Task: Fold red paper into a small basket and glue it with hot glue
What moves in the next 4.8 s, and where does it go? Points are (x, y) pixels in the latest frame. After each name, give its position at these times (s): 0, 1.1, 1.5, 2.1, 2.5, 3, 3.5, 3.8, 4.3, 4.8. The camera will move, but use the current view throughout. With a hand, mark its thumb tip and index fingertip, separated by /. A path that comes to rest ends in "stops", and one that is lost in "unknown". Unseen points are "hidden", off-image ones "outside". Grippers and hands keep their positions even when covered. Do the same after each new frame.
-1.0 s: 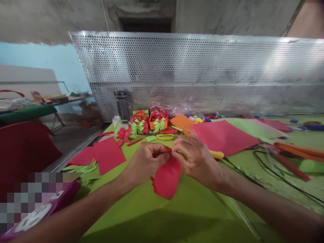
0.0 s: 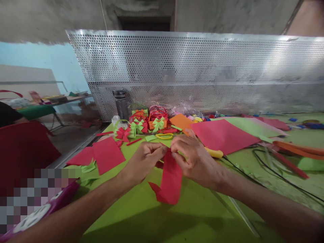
folded red paper: (171, 178) (167, 167) (166, 165) (167, 165) (168, 167) (168, 167) (170, 169) (170, 171) (172, 176) (174, 177)
left hand: (168, 148)/(167, 163) (166, 148)/(167, 157) (166, 147)/(166, 158) (166, 148)/(167, 158) (166, 150)/(168, 160) (167, 150)/(170, 159) (168, 149)/(170, 152) (165, 149)/(168, 154) (164, 154)/(172, 156) (163, 157)/(169, 163)
right hand: (175, 150)/(176, 158) (172, 148)/(173, 149) (171, 147)/(175, 153) (171, 149)/(172, 153) (171, 149)/(171, 154) (171, 147)/(169, 152) (172, 148)/(172, 156) (172, 149)/(171, 155) (171, 150)/(171, 157) (170, 152)/(170, 159)

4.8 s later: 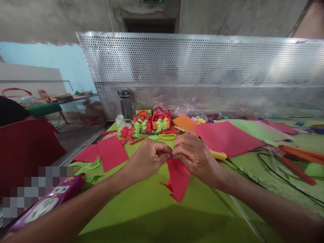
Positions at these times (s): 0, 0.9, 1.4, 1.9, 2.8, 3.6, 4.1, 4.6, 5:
folded red paper: (178, 177) (184, 181) (175, 166) (177, 165) (177, 167) (172, 161) (171, 165) (171, 165) (170, 160)
left hand: (167, 156)/(173, 163) (169, 157)/(180, 161) (168, 146)/(172, 147) (174, 150)/(176, 150) (174, 151)/(177, 152) (169, 147)/(171, 150) (171, 149)/(175, 152) (172, 150)/(176, 154) (170, 147)/(173, 150)
right hand: (175, 151)/(175, 159) (178, 150)/(179, 157) (175, 148)/(177, 148) (176, 148)/(176, 151) (177, 148)/(178, 153) (178, 146)/(177, 151) (180, 149)/(177, 155) (179, 152)/(178, 157) (181, 149)/(178, 155)

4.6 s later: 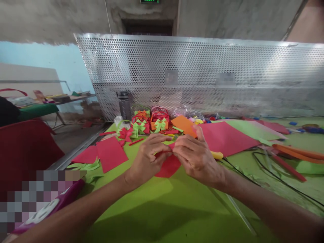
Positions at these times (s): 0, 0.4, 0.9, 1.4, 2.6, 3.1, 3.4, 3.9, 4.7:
folded red paper: (169, 165) (169, 160) (169, 162) (169, 163) (165, 169) (170, 166) (165, 148) (166, 150) (163, 143)
yellow hot glue gun: (216, 155) (216, 155) (216, 155) (216, 155) (216, 155) (216, 155) (216, 155) (198, 150) (200, 146)
left hand: (170, 150)/(174, 154) (168, 147)/(171, 151) (170, 151)/(174, 151) (169, 149)/(174, 154) (167, 151)/(166, 160) (168, 152)/(173, 151) (162, 144)/(165, 143) (162, 146)/(165, 141) (162, 145)/(161, 151)
right hand: (177, 152)/(176, 157) (179, 150)/(176, 155) (176, 148)/(175, 154) (178, 150)/(175, 157) (176, 148)/(174, 153) (188, 135)/(181, 133) (204, 136)/(201, 136) (210, 154)/(203, 144) (201, 163)/(195, 160)

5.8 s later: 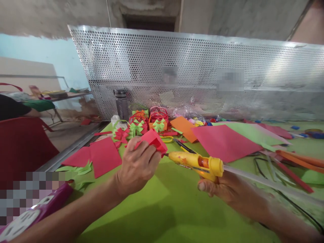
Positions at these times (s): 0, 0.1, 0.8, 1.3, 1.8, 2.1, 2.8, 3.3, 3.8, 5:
folded red paper: (154, 142) (154, 142) (154, 142) (154, 142) (165, 156) (173, 166) (176, 168) (176, 173) (173, 175) (174, 173)
yellow hot glue gun: (197, 163) (198, 163) (198, 164) (196, 169) (218, 150) (212, 154) (203, 159) (210, 162) (206, 166) (206, 157)
left hand: (158, 153)/(158, 157) (158, 153)/(158, 156) (158, 152)/(158, 157) (158, 153)/(157, 157) (164, 154)/(162, 160) (171, 161)/(170, 168) (179, 164)/(180, 169) (174, 162)/(177, 157) (177, 160)/(183, 163) (174, 160)/(175, 162)
right hand: (198, 182)/(193, 177) (198, 182)/(190, 170) (197, 181)/(190, 171) (196, 183)/(190, 170) (199, 156)/(200, 162) (191, 161)/(194, 148) (185, 167)/(192, 142) (185, 163)/(190, 157) (184, 165)/(191, 143) (187, 161)/(187, 165)

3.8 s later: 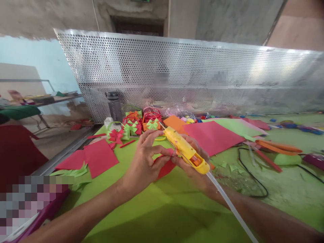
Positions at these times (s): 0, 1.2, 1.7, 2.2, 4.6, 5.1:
folded red paper: (165, 166) (165, 165) (164, 164) (164, 163) (161, 156) (151, 148)
yellow hot glue gun: (186, 151) (188, 145) hidden hidden hidden (180, 142)
left hand: (168, 153)/(173, 155) (166, 153)/(167, 156) (167, 155)/(172, 159) (164, 148)/(168, 151) (165, 174)/(167, 180) (157, 157)/(157, 162)
right hand: (174, 156)/(179, 137) (176, 153)/(176, 156) unknown

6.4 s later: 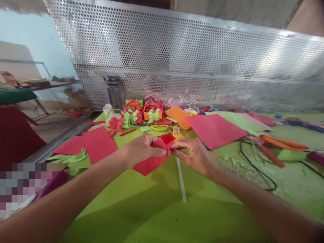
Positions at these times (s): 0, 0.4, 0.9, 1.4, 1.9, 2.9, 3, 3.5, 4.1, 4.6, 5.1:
folded red paper: (157, 156) (157, 156) (158, 157) (159, 156) (161, 154) (160, 156) (160, 156) (161, 155) (163, 155) (164, 152) (163, 161)
left hand: (169, 153)/(166, 154) (170, 152)/(165, 152) (170, 154)/(166, 154) (170, 155)/(169, 156) (171, 161)/(170, 159) (172, 161)/(171, 156) (172, 161)/(171, 156) (170, 161)/(172, 156) (168, 157)/(174, 150) (168, 155)/(175, 148) (168, 150)/(176, 146)
right hand: (174, 152)/(168, 153) (170, 154)/(173, 159) (170, 154)/(174, 156) (172, 156)/(173, 156) (174, 159)/(172, 159) (177, 159)/(171, 154) (178, 159)/(171, 152) (179, 159)/(168, 139) (175, 160)/(168, 136) (176, 158)/(169, 135) (177, 156)/(170, 133)

